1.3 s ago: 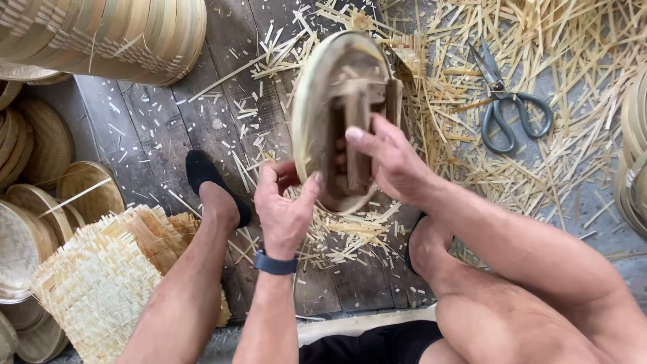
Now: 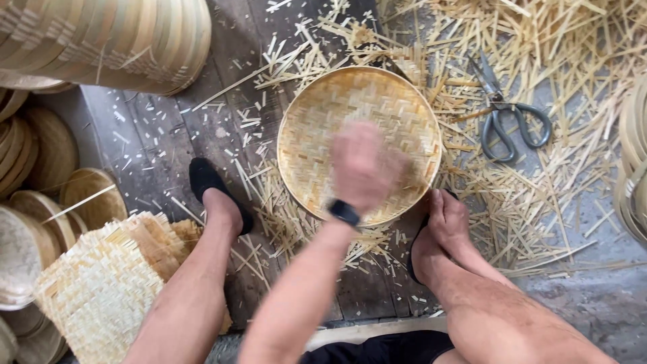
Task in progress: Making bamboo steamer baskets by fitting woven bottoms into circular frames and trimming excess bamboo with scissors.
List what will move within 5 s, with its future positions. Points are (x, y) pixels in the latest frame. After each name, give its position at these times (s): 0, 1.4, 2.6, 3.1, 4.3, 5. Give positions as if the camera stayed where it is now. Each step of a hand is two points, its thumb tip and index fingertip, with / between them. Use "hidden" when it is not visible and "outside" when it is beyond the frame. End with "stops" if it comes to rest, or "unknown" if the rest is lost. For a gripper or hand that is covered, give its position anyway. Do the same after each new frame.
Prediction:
round woven bamboo basket: (359, 145) outside hidden hidden hidden hidden
woven bamboo mat: (96, 298) (96, 298) (76, 264) (342, 151) (344, 155) (326, 154)
left hand: (400, 151)/(378, 126) (164, 188)/(114, 149) (110, 299)/(108, 285) (317, 193)/(285, 174) (281, 185)/(267, 179) (278, 180)/(266, 171)
right hand: (434, 192)/(431, 204) (433, 194)/(434, 199) (428, 183)/(425, 184) (410, 168)/(417, 155) (349, 206)/(338, 169) outside

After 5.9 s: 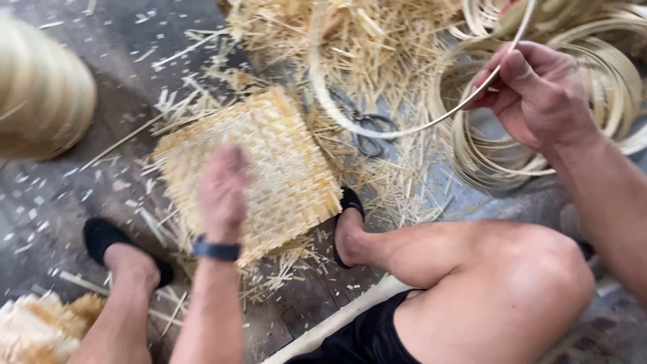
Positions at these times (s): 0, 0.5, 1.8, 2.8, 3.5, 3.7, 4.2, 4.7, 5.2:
round wooden mold: hidden hidden hidden hidden hidden hidden hidden (262, 156) (267, 187)
woven bamboo mat: (251, 174) (251, 174) (251, 174) (251, 174) (251, 174) (257, 162) (254, 163) (260, 177) (262, 188)
thin bamboo hoop: (420, 35) (224, 116) (241, 166) (255, 175) (254, 175) (260, 164) (256, 162) (259, 176) (261, 187)
left hand: (233, 147)/(246, 159) (133, 186)/(148, 168) (172, 203)/(172, 198) (206, 210)/(201, 208) (206, 210)/(201, 209) (216, 133)/(204, 131) (231, 121)/(235, 121) (238, 132)/(234, 148) (236, 130)/(231, 143)
right hand: (518, 57)/(496, 72) (342, 97)/(350, 73) (300, 133)/(294, 118) (305, 145)/(306, 138) (303, 146)/(305, 138) (261, 224)/(248, 186) (249, 143)/(239, 131) (249, 111)/(251, 110) (277, 122)/(291, 137)

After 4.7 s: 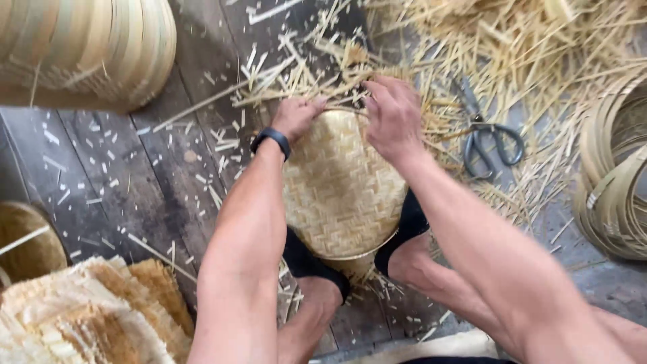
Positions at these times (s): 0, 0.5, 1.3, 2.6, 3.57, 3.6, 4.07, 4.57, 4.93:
round wooden mold: (349, 150) (342, 184) hidden (346, 168) (339, 177) (340, 178) (339, 180) (340, 173) (337, 178)
woven bamboo mat: (342, 182) (334, 182) (345, 190) (351, 168) (351, 177) (351, 179) (350, 180) (345, 178) (343, 183)
gray metal scissors: (481, 128) (481, 128) (481, 128) (481, 128) (479, 166) (479, 172) (424, 153) (436, 143) (433, 145)
left hand: (324, 100)/(312, 118) (321, 94)/(308, 106) (266, 137)/(274, 160) (194, 175)/(260, 165) (379, 200)/(369, 153) (378, 200)/(369, 152) (378, 203)/(368, 153) (365, 214)/(375, 167) (365, 221)/(378, 177)
right hand: (360, 99)/(359, 93) (382, 104)/(390, 124) (287, 123)/(314, 119) (463, 133)/(415, 148) (459, 192)/(468, 183) (454, 196)/(470, 189) (423, 163)/(449, 162) (439, 149)/(455, 146) (435, 148)/(447, 142)

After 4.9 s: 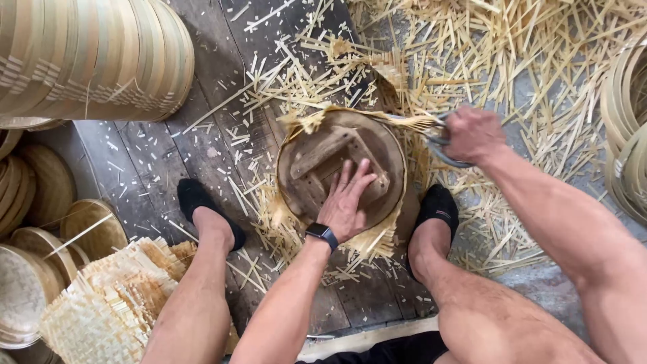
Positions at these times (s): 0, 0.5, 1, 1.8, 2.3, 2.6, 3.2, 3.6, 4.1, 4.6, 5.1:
gray metal scissors: (435, 131) (430, 125) (422, 119) (404, 122) (403, 123) (394, 121) (398, 125) (411, 133) (409, 126) (395, 125) (381, 119)
left hand: (366, 207)/(373, 164) (385, 189)/(352, 153) (378, 207)/(358, 160) (357, 233)/(361, 180) (377, 185)/(331, 151) (377, 200)/(345, 152) (363, 218)/(361, 162) (381, 181)/(331, 157) (380, 165)/(326, 155) (379, 186)/(335, 154) (373, 202)/(342, 155)
right hand: (440, 134)/(454, 128) (434, 136)/(456, 130) (443, 126)/(456, 124) (430, 117)/(436, 116) (426, 127)/(434, 113) (409, 134)/(427, 107) (413, 143)/(426, 116) (423, 153)/(441, 126) (416, 144)/(437, 121) (413, 136)/(428, 115) (399, 132)/(415, 107)

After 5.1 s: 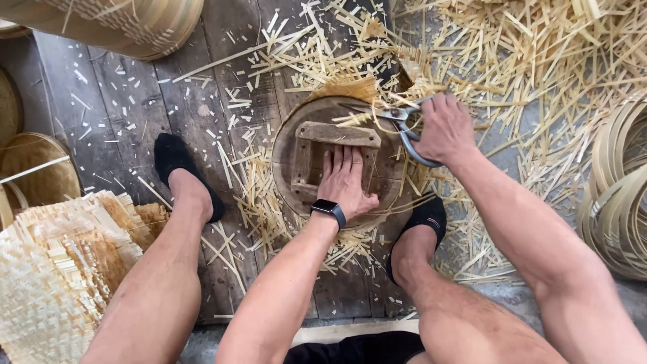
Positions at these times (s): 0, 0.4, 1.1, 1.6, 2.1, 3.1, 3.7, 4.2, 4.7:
round wooden mold: (339, 160) (338, 162) (336, 167) (339, 169) (350, 167) (346, 163) (344, 160) (354, 142) (353, 143)
woven bamboo mat: (339, 160) (339, 162) (337, 167) (338, 169) (348, 168) (343, 164) (343, 161) (352, 142) (351, 143)
thin bamboo hoop: (339, 160) (339, 162) (337, 167) (338, 169) (348, 164) (343, 162) (343, 161) (352, 142) (351, 143)
gray metal scissors: (400, 116) (420, 124) (411, 120) (405, 116) (507, 119) stops
left hand: (374, 199)/(352, 146) (356, 215)/(360, 158) (331, 221)/(359, 173) (325, 221)/(357, 183) (371, 108)/(372, 99) (304, 125)/(297, 121) (286, 190)/(281, 187) (334, 208)/(328, 202) (324, 199)/(314, 197)
right hand: (412, 133)/(433, 112) (425, 139)/(447, 122) (427, 135)/(439, 123) (418, 132)/(431, 123) (484, 155)/(509, 140) (398, 188)/(401, 186) (397, 192)/(406, 176) (416, 172)/(418, 166) (423, 166)/(426, 158)

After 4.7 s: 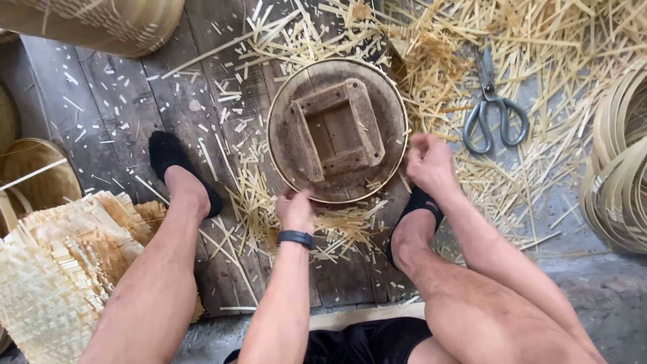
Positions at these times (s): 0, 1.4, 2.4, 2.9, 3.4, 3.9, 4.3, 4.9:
round wooden mold: (338, 129) (408, 133) (350, 130) stops
woven bamboo mat: (338, 129) (324, 123) outside outside hidden hidden hidden hidden
thin bamboo hoop: (338, 129) (324, 123) outside outside hidden hidden hidden hidden
woven bamboo mat: (42, 290) (42, 290) (42, 290) (42, 290) (42, 290) (42, 290) (3, 326) outside
left hand: (312, 187)/(303, 186) (229, 86)/(247, 99) outside outside unknown
right hand: (408, 150)/(411, 141) (427, 157)/(402, 161) (414, 180)/(417, 178) (414, 183)/(416, 180) (415, 182)/(417, 179) (408, 171)/(411, 171) (413, 172)/(415, 173) (413, 173)/(416, 173)

